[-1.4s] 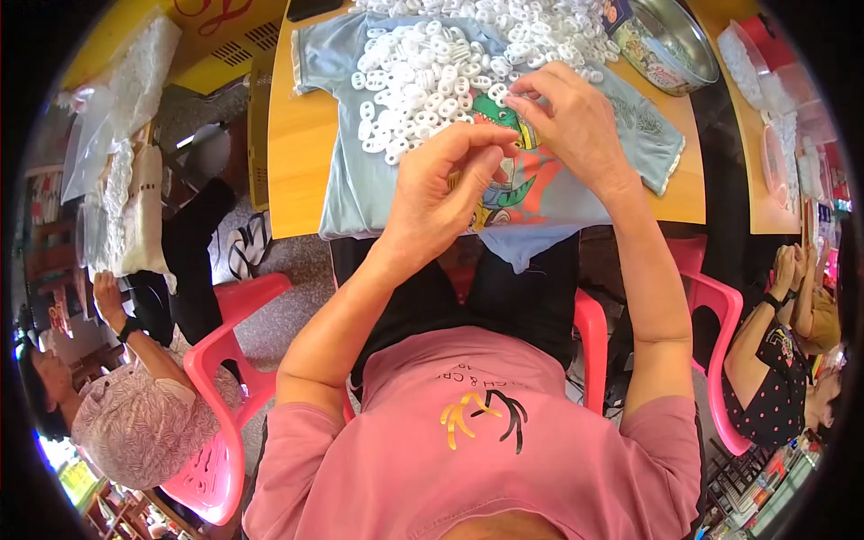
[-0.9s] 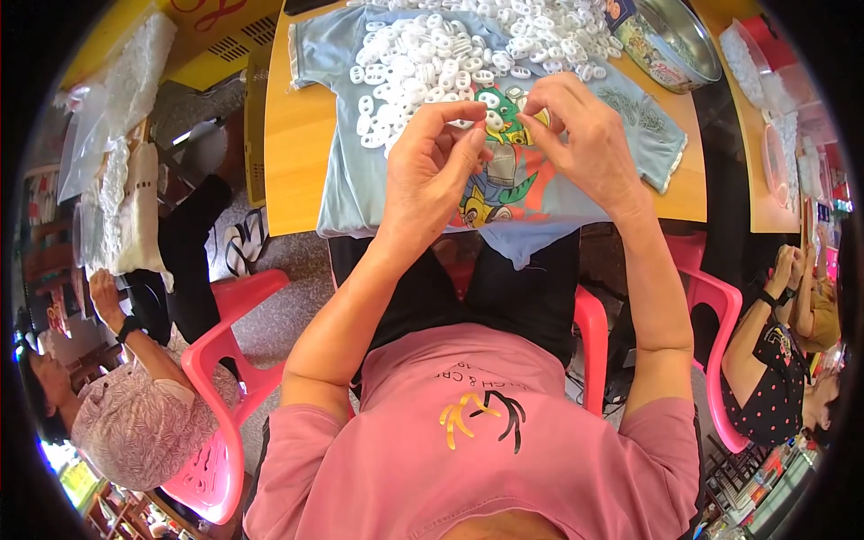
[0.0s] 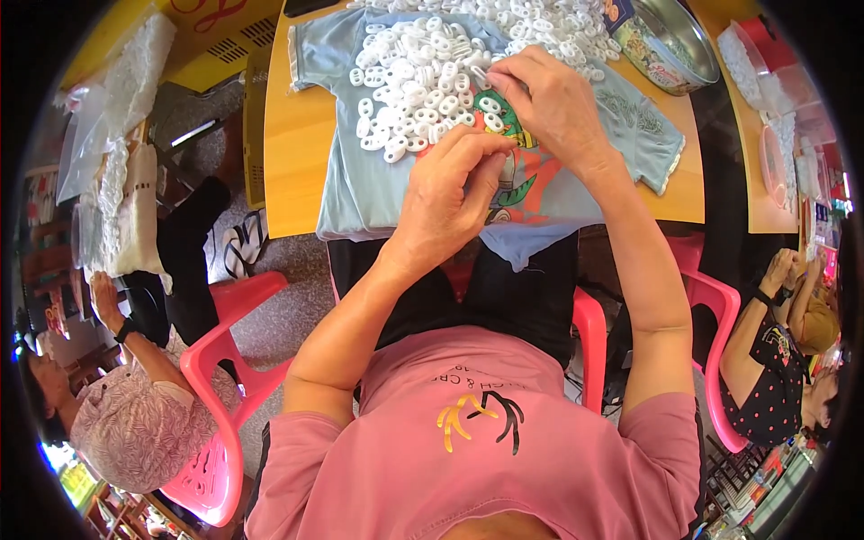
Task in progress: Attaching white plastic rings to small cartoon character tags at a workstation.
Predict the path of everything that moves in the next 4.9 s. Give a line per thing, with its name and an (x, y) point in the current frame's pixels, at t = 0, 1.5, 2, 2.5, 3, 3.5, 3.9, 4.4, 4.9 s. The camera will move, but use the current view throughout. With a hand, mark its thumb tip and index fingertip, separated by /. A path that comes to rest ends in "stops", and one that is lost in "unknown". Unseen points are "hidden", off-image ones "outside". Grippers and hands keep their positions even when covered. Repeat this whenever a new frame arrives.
white plastic ring insert: (481, 76) (532, 125) (549, 177) (513, 129) (519, 135) stops
left hand: (496, 156)/(506, 145) (521, 127)/(524, 120) (544, 181)/(542, 179) (502, 127)/(507, 126) (512, 134)/(513, 134) stops
right hand: (496, 79)/(500, 70) (548, 126)/(531, 108) (583, 165)/(587, 148) (612, 128)/(613, 119) (594, 122)/(598, 117) (595, 126)/(600, 119) (607, 130)/(608, 122) (597, 123)/(602, 115) (606, 134)/(612, 128)

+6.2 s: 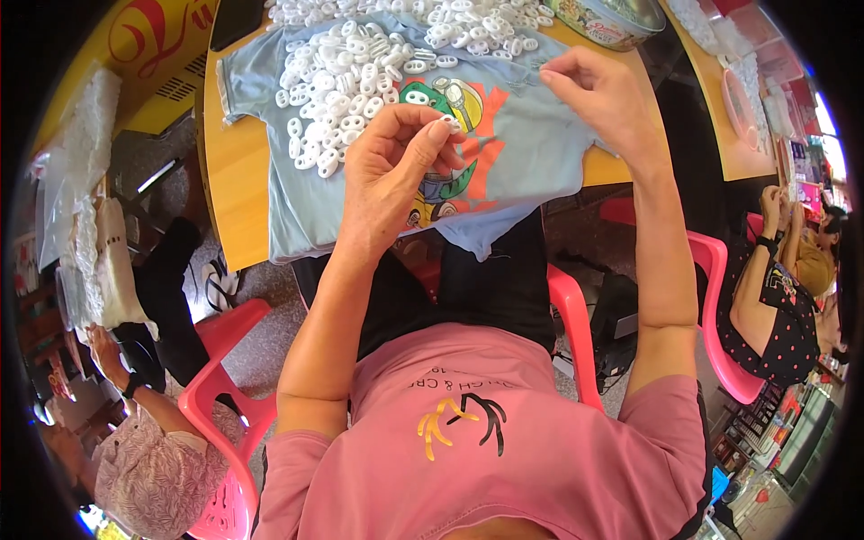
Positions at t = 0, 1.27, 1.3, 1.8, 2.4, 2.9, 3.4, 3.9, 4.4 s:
white plastic ring insert: hidden (457, 122) (458, 122) (459, 120) (440, 116) (454, 113) (457, 120) (466, 136) (439, 126)
small metal spring: (543, 69) (464, 110) (464, 110) (465, 110) hidden hidden hidden hidden hidden
right hand: (549, 75)/(551, 76) (475, 112)/(466, 111) (475, 112)/(466, 112) (473, 111)/(470, 110) (448, 110)/(456, 113) (465, 102)/(461, 108) (469, 111)/(479, 109) (473, 127)/(487, 125) (442, 121)/(455, 126)

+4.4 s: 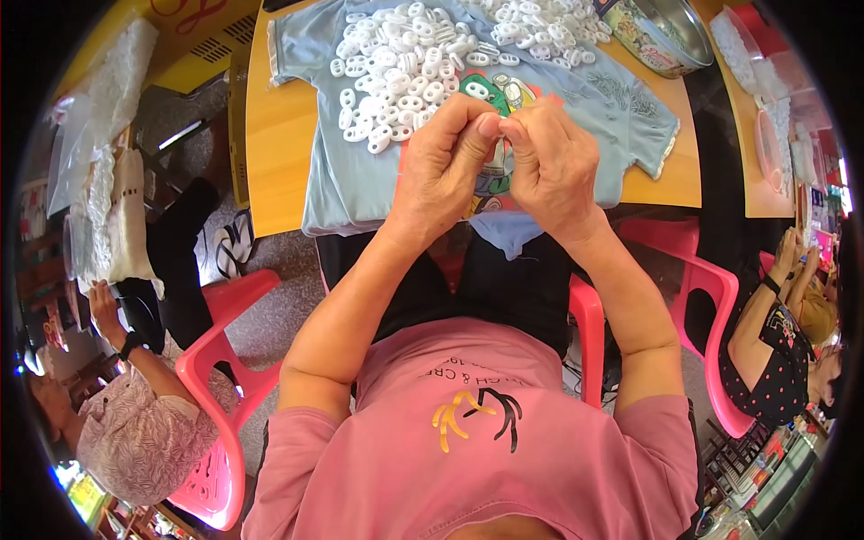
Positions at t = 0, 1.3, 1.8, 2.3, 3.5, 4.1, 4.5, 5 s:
white oval two-hole plastic shell: (477, 90) (495, 85) (500, 87) (527, 81) (499, 95) (495, 95) (510, 128) (506, 158)
white plastic ring insert: (498, 123) (469, 93) (479, 98) (485, 98) (489, 98) (486, 98) hidden hidden
left hand: (494, 119)/(496, 131) (464, 98)/(465, 94) (476, 103)/(477, 94) (481, 105)/(481, 100) (487, 105)/(480, 107) (476, 103)/(477, 107) (516, 139)/(543, 122) (510, 169)/(546, 155)
right hand: (503, 119)/(513, 126) (516, 86)/(496, 77) (510, 87)/(503, 67) (531, 88)/(519, 65) (512, 104)/(506, 83) (511, 107)/(503, 88) (538, 137)/(534, 64) (532, 160)/(536, 60)

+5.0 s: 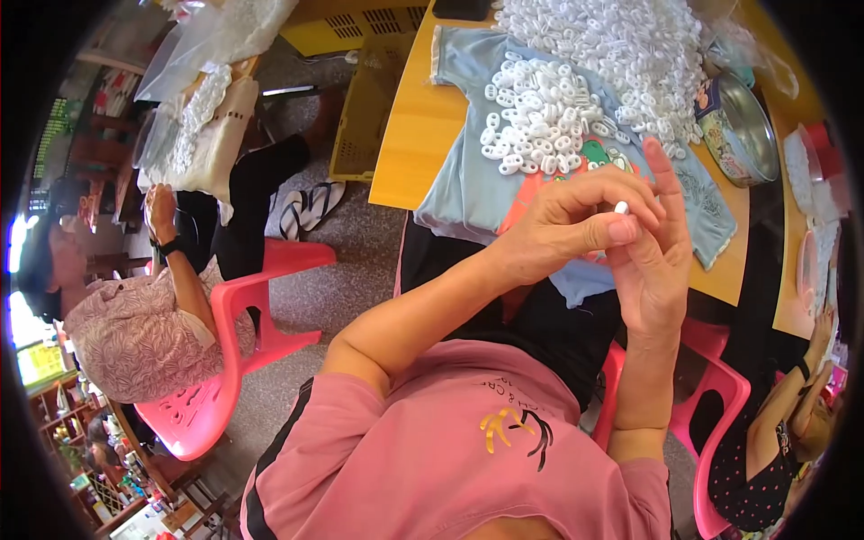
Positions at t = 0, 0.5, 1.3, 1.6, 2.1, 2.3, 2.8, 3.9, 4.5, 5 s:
white oval two-hole plastic shell: (621, 208) (357, 53) hidden hidden hidden hidden hidden hidden hidden hidden
white plastic ring insert: hidden hidden hidden hidden hidden hidden (610, 144) (624, 174) (628, 186) (633, 214)
left hand: (624, 215)/(645, 216) (353, 34)/(329, 33) (606, 216)/(618, 208) (608, 220)/(619, 211) (609, 222)/(621, 213) (611, 221)/(622, 212) (613, 219)/(624, 211) (617, 184)/(620, 176) (625, 191)/(624, 186) (629, 217)/(625, 209)
right hand: (638, 215)/(652, 145) (673, 186)/(666, 162) (636, 151)/(638, 144) (612, 139)/(615, 131) (608, 138)/(612, 130) (609, 146)/(616, 137) (621, 143)/(627, 141) (636, 183)/(632, 176) (635, 205)/(637, 190) (641, 223)/(639, 218)

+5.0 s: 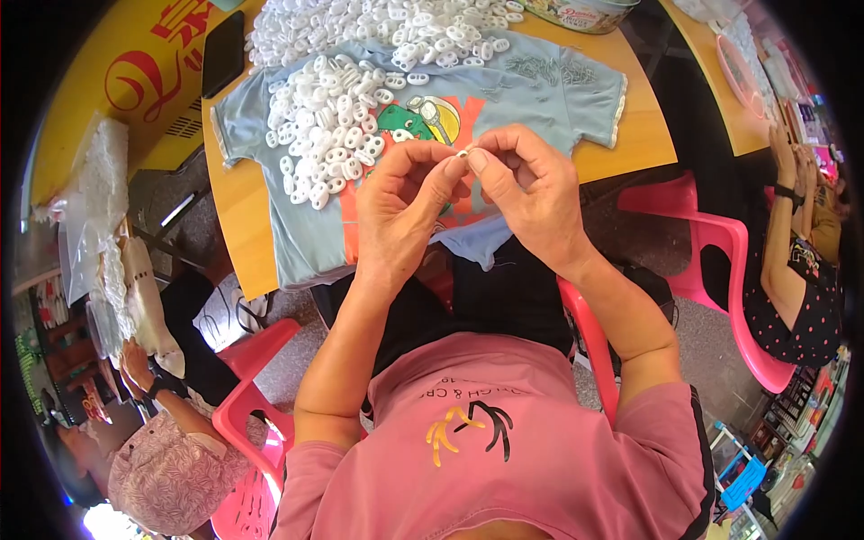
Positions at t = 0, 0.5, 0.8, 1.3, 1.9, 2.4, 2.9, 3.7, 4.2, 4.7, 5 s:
white plastic ring insert: (463, 154) (451, 158) (459, 158) (463, 160) (432, 148) stops
small metal spring: hidden hidden hidden hidden hidden hidden hidden (461, 114) (447, 135) (447, 135) hidden
left hand: (456, 163)/(453, 155) (436, 154)/(451, 163) (445, 161)/(465, 170) (456, 170)/(459, 161) (422, 152)/(427, 148) (425, 154)/(430, 148) (424, 151)/(428, 147) (425, 149)/(430, 146) (436, 152)/(435, 149) stops
right hand: (477, 158)/(476, 152) (475, 162)/(459, 143) (476, 171)/(470, 155) (484, 158)/(478, 149) (507, 101)/(508, 91) (499, 101)/(508, 92) (500, 98)/(506, 89) (476, 112)/(464, 106) (456, 133)/(451, 135) (454, 135)/(455, 136) (445, 143)/(450, 141)

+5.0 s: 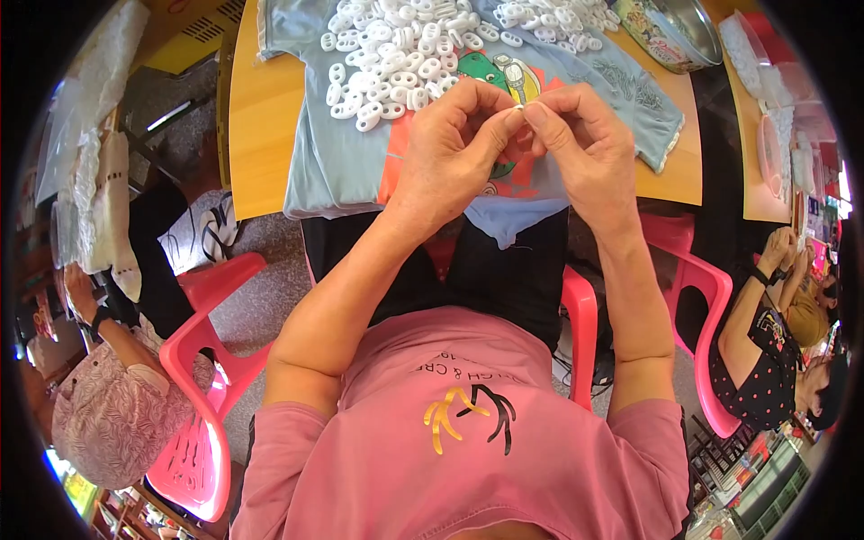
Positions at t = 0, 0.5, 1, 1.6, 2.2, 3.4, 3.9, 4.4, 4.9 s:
white plastic ring insert: (520, 108) (519, 99) (523, 105) (526, 119) (512, 101) hidden hidden hidden (505, 85)
white oval two-hole plastic shell: (480, 86) (480, 86) (480, 86) (480, 86) hidden hidden hidden hidden (515, 72)
left hand: (520, 113)/(514, 115) (514, 100)/(515, 105) (513, 102)/(514, 111) (522, 123)/(520, 131) (510, 101)/(510, 119) (490, 81)/(499, 101) (493, 85)/(499, 103) (495, 90)/(501, 108) (501, 90)/(502, 103)
right hand: (532, 111)/(533, 110) (536, 98)/(532, 99) (544, 111)/(550, 97) (543, 130)/(552, 124) (556, 105)/(560, 94) (531, 51)/(525, 60) (507, 51)/(509, 33) (524, 65)/(518, 43) (540, 68)/(526, 60)

